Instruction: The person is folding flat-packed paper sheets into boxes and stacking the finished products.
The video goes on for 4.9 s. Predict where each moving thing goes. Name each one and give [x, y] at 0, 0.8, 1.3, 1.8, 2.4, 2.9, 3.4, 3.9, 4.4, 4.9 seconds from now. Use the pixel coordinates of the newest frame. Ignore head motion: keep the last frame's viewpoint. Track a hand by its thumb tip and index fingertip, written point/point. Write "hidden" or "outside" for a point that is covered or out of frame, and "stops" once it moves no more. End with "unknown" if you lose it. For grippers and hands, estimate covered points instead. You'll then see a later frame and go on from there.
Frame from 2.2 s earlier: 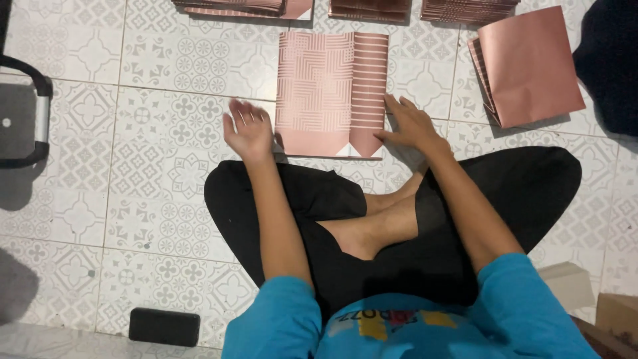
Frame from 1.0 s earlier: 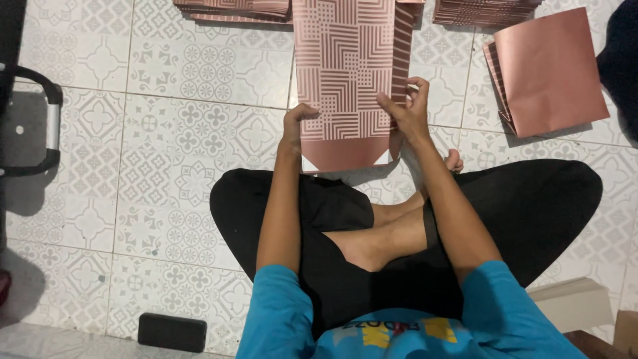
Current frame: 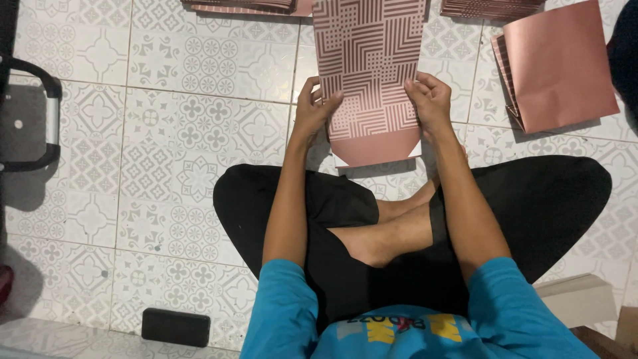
rose-gold patterned paper bag: [371, 76] [375, 90] [378, 91] [377, 93] [379, 100] [378, 101] [381, 105] [385, 105] [382, 95] [379, 92]
left hand: [343, 93]/[331, 78] [347, 104]/[332, 93] [349, 104]/[341, 109] [348, 105]/[344, 108] [337, 108]/[344, 81] [347, 102]/[348, 83] [343, 103]/[349, 91] [347, 101]/[350, 87] [383, 124]/[389, 98] [389, 120]/[387, 92]
right hand: [407, 81]/[410, 74] [387, 95]/[422, 69] [364, 137]/[350, 104] [361, 89]/[353, 57] [355, 83]/[350, 49] [347, 151]/[348, 109] [349, 133]/[350, 97] [347, 177]/[349, 127] [387, 132]/[398, 108] [390, 69]/[399, 46]

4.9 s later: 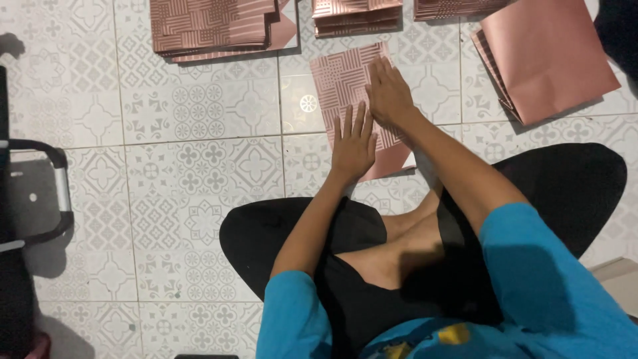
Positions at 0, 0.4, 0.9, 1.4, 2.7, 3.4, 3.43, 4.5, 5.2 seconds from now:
rose-gold patterned paper bag: [361, 110] [359, 113] [360, 112] [365, 111] [374, 113] [373, 138] [370, 140] [381, 158] [382, 162]
left hand: [374, 136]/[368, 109] [373, 135]/[367, 109] [368, 129]/[359, 106] [374, 128]/[356, 106] [342, 164]/[325, 141] [327, 145]/[304, 127] [324, 144]/[304, 131] [311, 128]/[316, 143] [339, 150]/[327, 124]
right hand: [367, 86]/[373, 62] [362, 74]/[367, 47] [381, 142]/[378, 113] [384, 197]/[391, 161] [410, 143]/[405, 126] [451, 113]/[419, 121] [444, 120]/[420, 123] [428, 99]/[439, 83] [440, 99]/[445, 86]

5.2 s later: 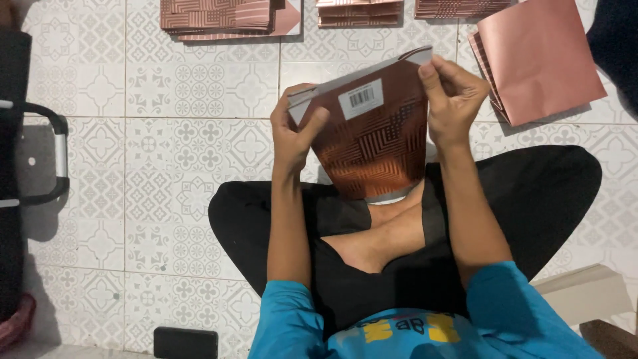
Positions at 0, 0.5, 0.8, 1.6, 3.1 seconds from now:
rose-gold patterned paper bag: [367, 130] [365, 126] [373, 131] [377, 78] [354, 64]
left hand: [326, 114]/[316, 89] [326, 101]/[319, 105] [319, 105]/[330, 100] [336, 113]/[333, 111] [365, 112]/[337, 65]
right hand: [424, 71]/[430, 59] [421, 75]/[423, 65] [431, 69]/[434, 58] [428, 101]/[441, 98] [364, 143]/[373, 88]

